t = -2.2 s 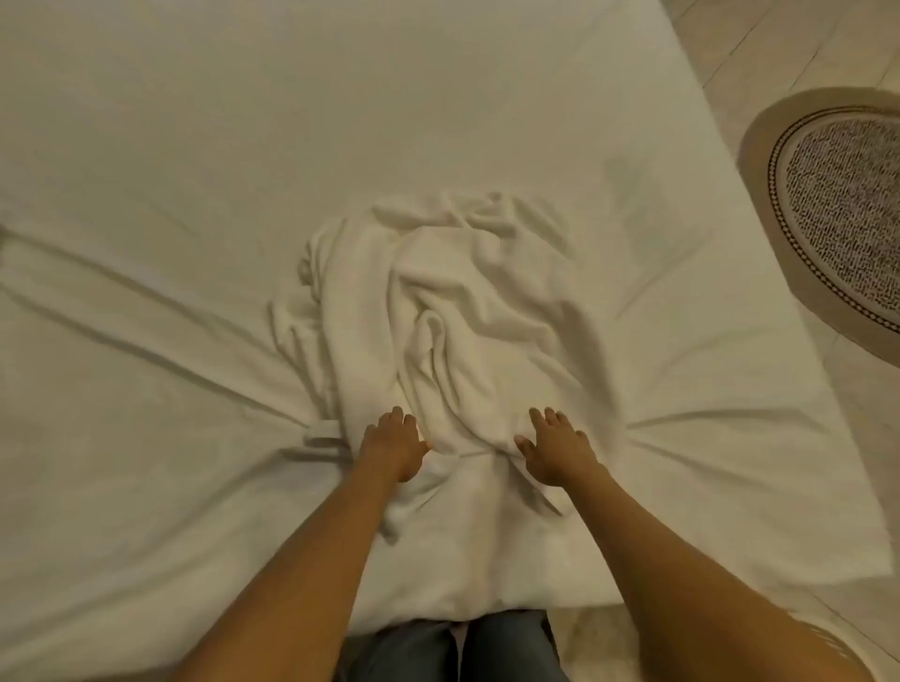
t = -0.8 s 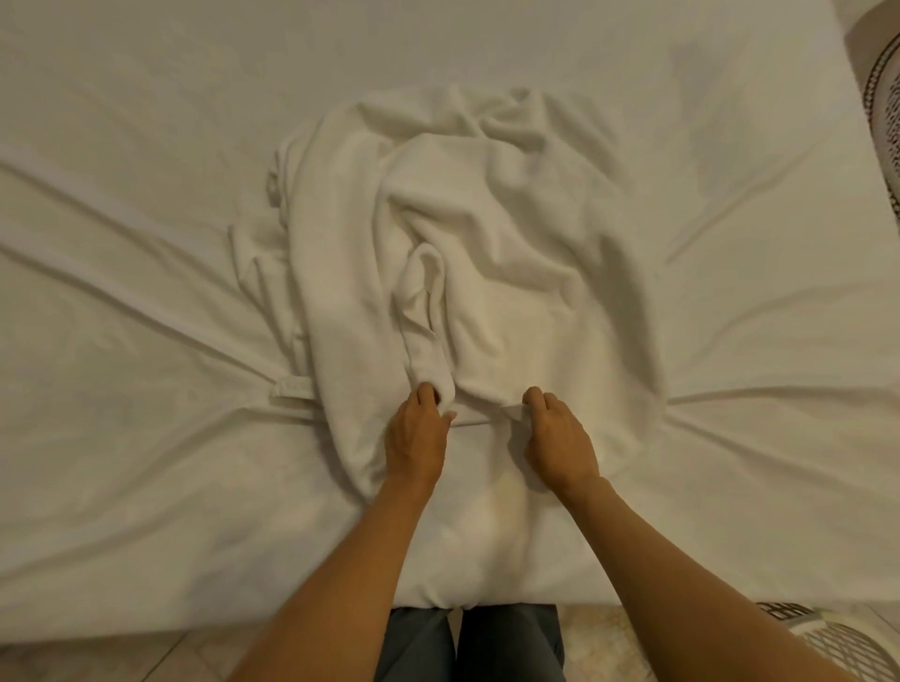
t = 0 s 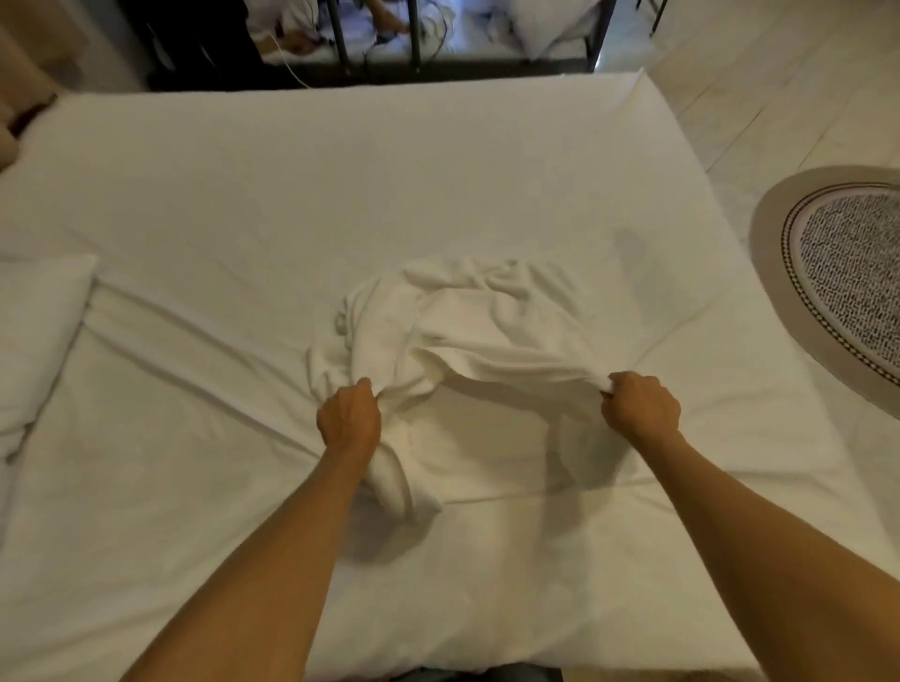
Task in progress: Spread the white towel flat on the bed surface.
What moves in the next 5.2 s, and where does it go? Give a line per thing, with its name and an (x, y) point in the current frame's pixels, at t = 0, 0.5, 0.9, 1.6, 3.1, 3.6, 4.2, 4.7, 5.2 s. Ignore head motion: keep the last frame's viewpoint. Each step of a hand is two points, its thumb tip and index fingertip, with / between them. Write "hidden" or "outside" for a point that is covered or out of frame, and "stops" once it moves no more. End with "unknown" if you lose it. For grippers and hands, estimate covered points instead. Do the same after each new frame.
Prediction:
white towel: (471, 345) (483, 339) (479, 338) outside (460, 355) (454, 376) stops
left hand: (358, 397)/(364, 401) (345, 352)/(341, 350) (371, 327)/(372, 295) outside (276, 485)/(303, 449) (323, 510)/(343, 468) (414, 497)/(422, 470) (535, 480)/(522, 443) (585, 464)/(560, 427)
right hand: (614, 394)/(611, 395) (634, 341)/(626, 355) (593, 308)/(573, 281) outside (674, 455)/(643, 433) (608, 487)/(587, 441) (616, 518)/(623, 472) (634, 491)/(665, 464) (625, 477)/(632, 461)

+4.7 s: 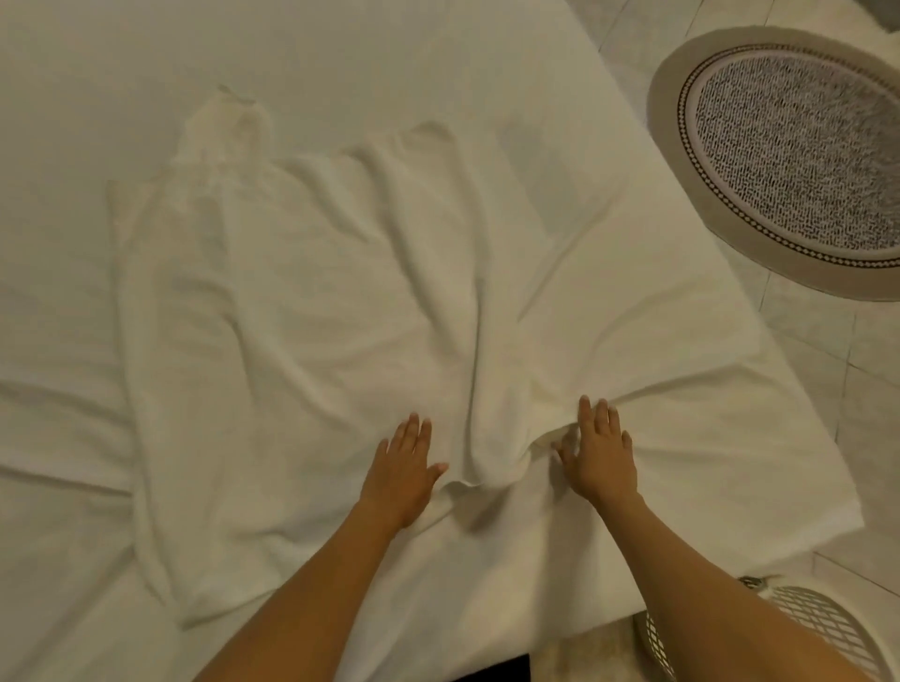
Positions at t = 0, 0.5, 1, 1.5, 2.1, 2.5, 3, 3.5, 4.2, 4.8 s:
white towel: (330, 352) (329, 355) (337, 355) (393, 311) (399, 319) (395, 320) (374, 314) (374, 314) (388, 314) (388, 330)
left hand: (444, 457)/(423, 414) (501, 420)/(467, 381) (507, 415)/(477, 370) (575, 407)/(534, 361) (558, 431)/(546, 391) (556, 464)/(560, 407) (564, 370)/(535, 347) (534, 253)/(547, 213) (447, 197)/(455, 185) (449, 193)/(427, 197)
right hand: (562, 436)/(591, 396) (549, 424)/(555, 400) (596, 417)/(594, 388) (704, 396)/(688, 372) (629, 355)/(641, 349) (714, 365)/(719, 365) (670, 339)/(682, 311) (584, 270)/(595, 254) (571, 278)/(587, 262) (568, 279)/(589, 260)

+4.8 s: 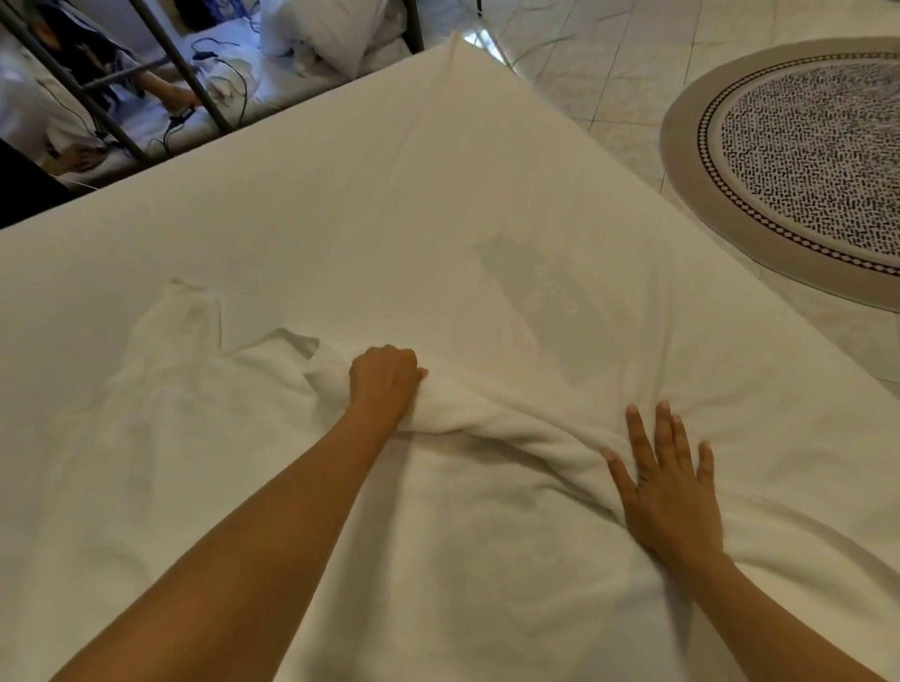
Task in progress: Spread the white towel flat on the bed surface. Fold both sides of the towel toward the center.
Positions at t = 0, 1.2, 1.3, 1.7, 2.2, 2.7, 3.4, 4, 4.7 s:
white towel: (387, 527) (420, 491) (425, 487) (430, 492) (430, 492) (430, 492) (430, 492) (410, 471) (436, 436)
left hand: (422, 359)/(396, 368) (476, 237)/(479, 221) (526, 229)/(515, 172) (544, 329)/(525, 292) (514, 387)/(496, 348) (341, 584)/(324, 526) outside outside outside/(161, 639)
right hand: (614, 455)/(640, 411) (703, 347)/(704, 349) (709, 351)/(714, 330) (626, 387)/(644, 346) (624, 395)/(642, 359) (449, 619)/(461, 552) outside outside outside

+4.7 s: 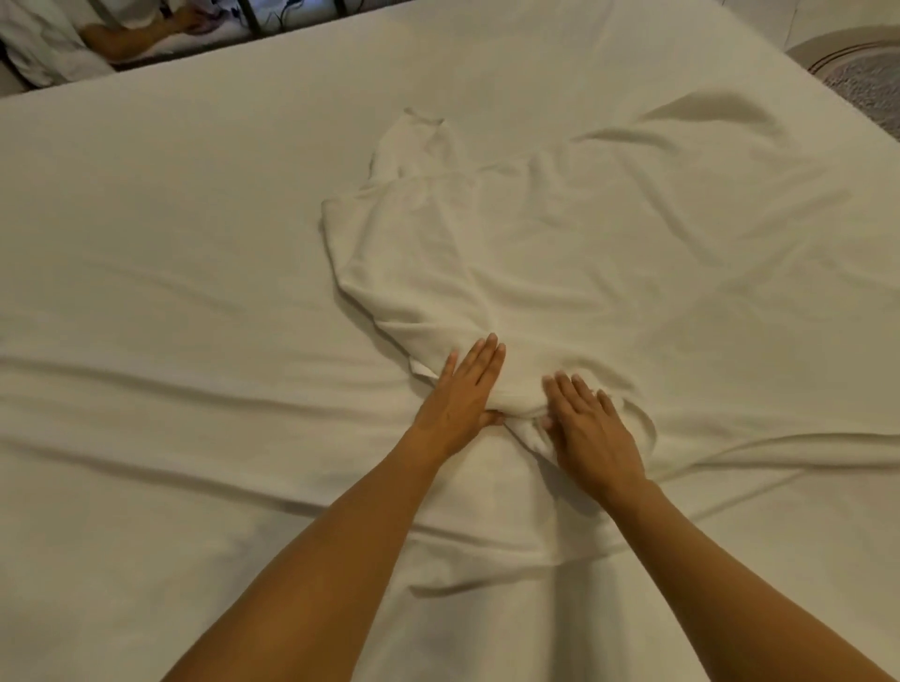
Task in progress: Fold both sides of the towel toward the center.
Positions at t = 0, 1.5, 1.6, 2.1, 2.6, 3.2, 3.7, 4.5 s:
white towel: (619, 281) (612, 281) (618, 290) (580, 337) (478, 447) (459, 453) (459, 453) (433, 402)
left hand: (505, 408)/(498, 343) (363, 370)/(377, 355) (346, 371)/(348, 340) (52, 571)/(141, 484) outside outside (154, 485)/(140, 446) (236, 373)/(223, 361)
right hand: (546, 412)/(548, 372) (566, 437)/(554, 433) (570, 457)/(546, 445) (431, 603)/(367, 531) outside outside/(306, 671) (281, 446)/(282, 392) (256, 282)/(274, 241)

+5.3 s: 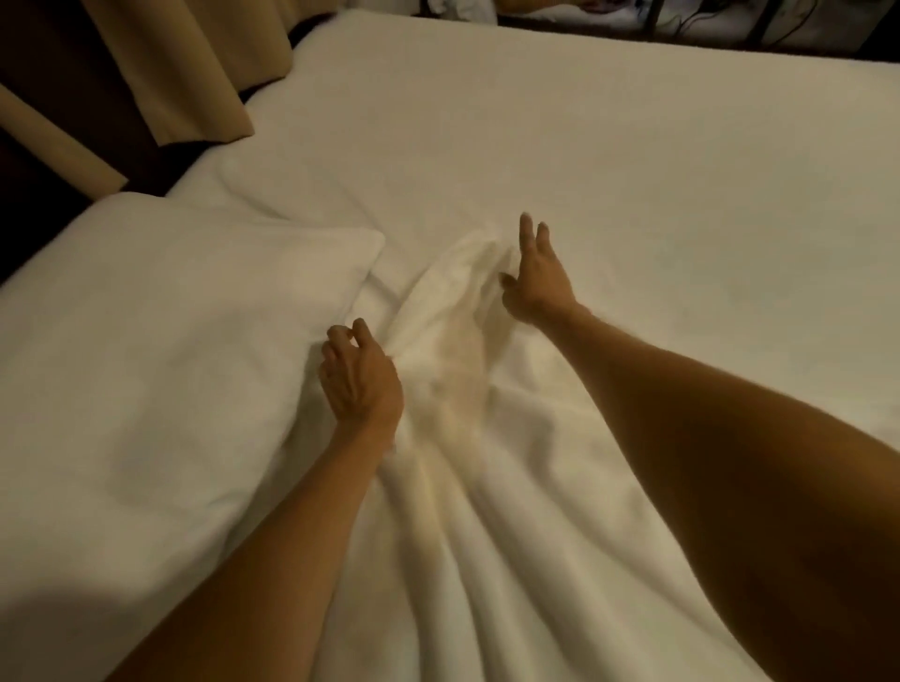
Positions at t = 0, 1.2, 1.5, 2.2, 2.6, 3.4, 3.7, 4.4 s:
white towel: (619, 534) (594, 500) (596, 499) (612, 570) (625, 598) (615, 615) (701, 664) outside
left hand: (380, 356)/(361, 325) (437, 432)/(415, 397) (439, 433)/(415, 397) (381, 592)/(354, 554) outside/(342, 681) (360, 650)/(346, 650) outside/(358, 677) outside
right hand: (505, 275)/(523, 220) (448, 277)/(452, 271) (442, 313)/(423, 299) (494, 340)/(488, 338) (516, 365)/(510, 365) (504, 371)/(499, 364) (568, 360)/(554, 347) outside

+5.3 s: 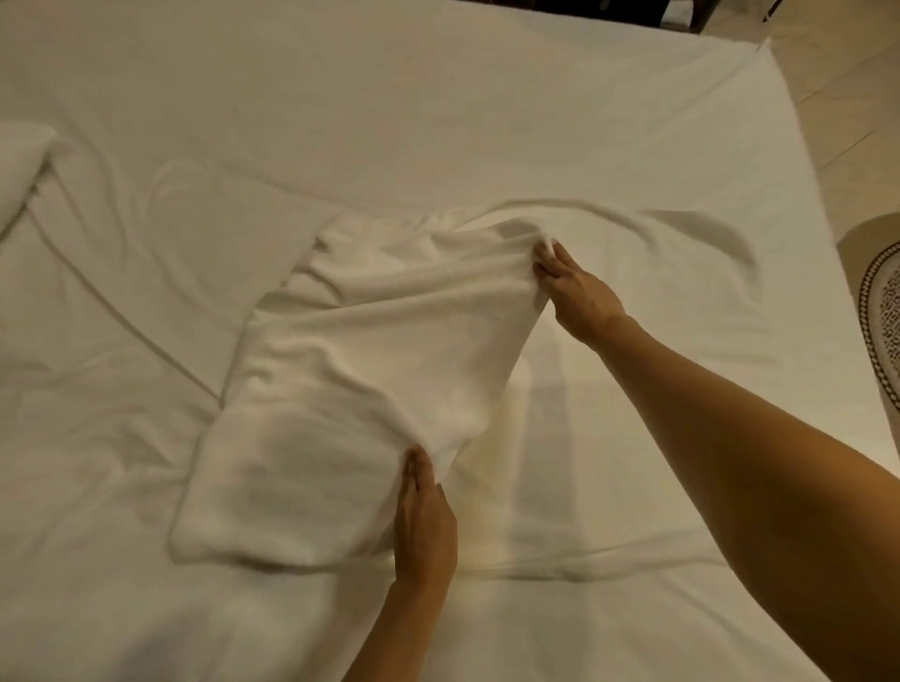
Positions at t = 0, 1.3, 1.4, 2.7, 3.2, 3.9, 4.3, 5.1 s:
white towel: (471, 394) (589, 389) (584, 387) (606, 388) (589, 390) stops
left hand: (426, 479)/(408, 441) (834, 419)/(801, 386) (812, 408)/(782, 379) (872, 489)/(836, 461) (796, 504)/(766, 514) (517, 431)/(517, 389) (494, 558)/(456, 491) (524, 586)/(515, 521)
right hand: (569, 289)/(540, 262) (814, 213)/(784, 186) (807, 216)/(779, 190) (758, 358)/(749, 327) (801, 388)/(796, 358) (726, 490)/(735, 456) (714, 524)/(719, 491) (785, 538)/(777, 492)

